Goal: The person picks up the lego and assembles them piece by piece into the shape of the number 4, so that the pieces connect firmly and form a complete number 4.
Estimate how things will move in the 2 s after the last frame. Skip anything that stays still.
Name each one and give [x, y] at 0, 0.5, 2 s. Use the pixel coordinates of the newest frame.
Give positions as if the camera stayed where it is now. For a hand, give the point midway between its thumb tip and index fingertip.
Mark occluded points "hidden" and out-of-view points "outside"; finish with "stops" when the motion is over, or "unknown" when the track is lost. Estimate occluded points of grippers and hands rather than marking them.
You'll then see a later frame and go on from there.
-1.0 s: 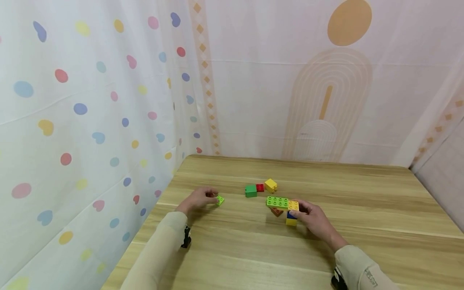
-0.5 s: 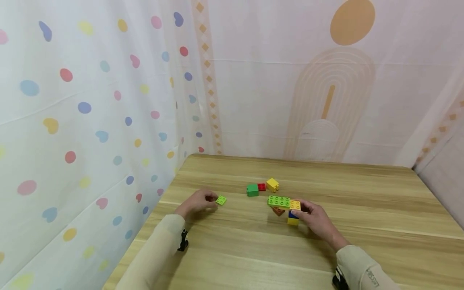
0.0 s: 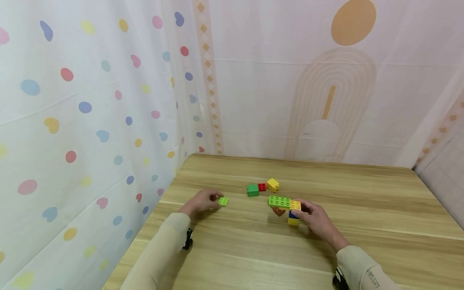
small lime green lego plate: [223, 201] [227, 198] [268, 207]
left hand: [212, 201] [215, 199] [257, 205]

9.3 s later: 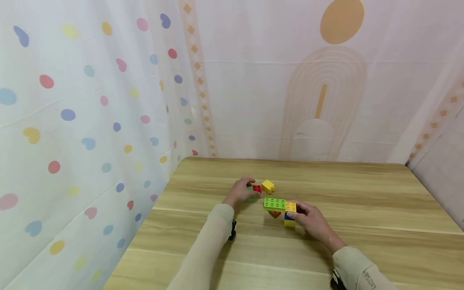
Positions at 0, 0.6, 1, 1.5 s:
red lego plate: [257, 188] [258, 189] [257, 186] [259, 175]
left hand: [247, 187] [246, 191] [247, 188] [248, 176]

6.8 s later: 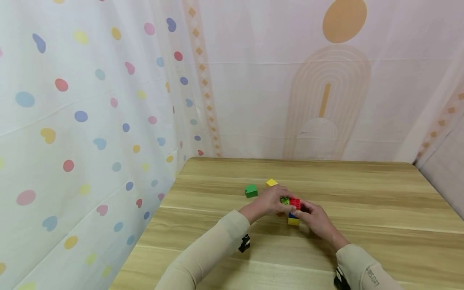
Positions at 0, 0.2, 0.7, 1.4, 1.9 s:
left hand: [284, 204] [284, 204] [282, 203] [282, 203] [255, 177]

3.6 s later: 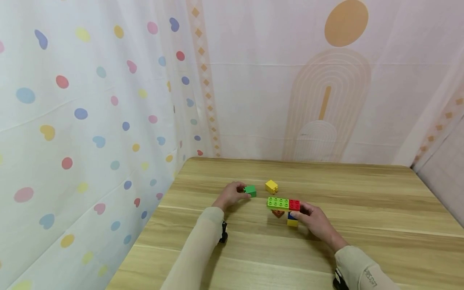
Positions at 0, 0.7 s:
green lego brick: [250, 191] [250, 181]
left hand: [239, 191] [241, 178]

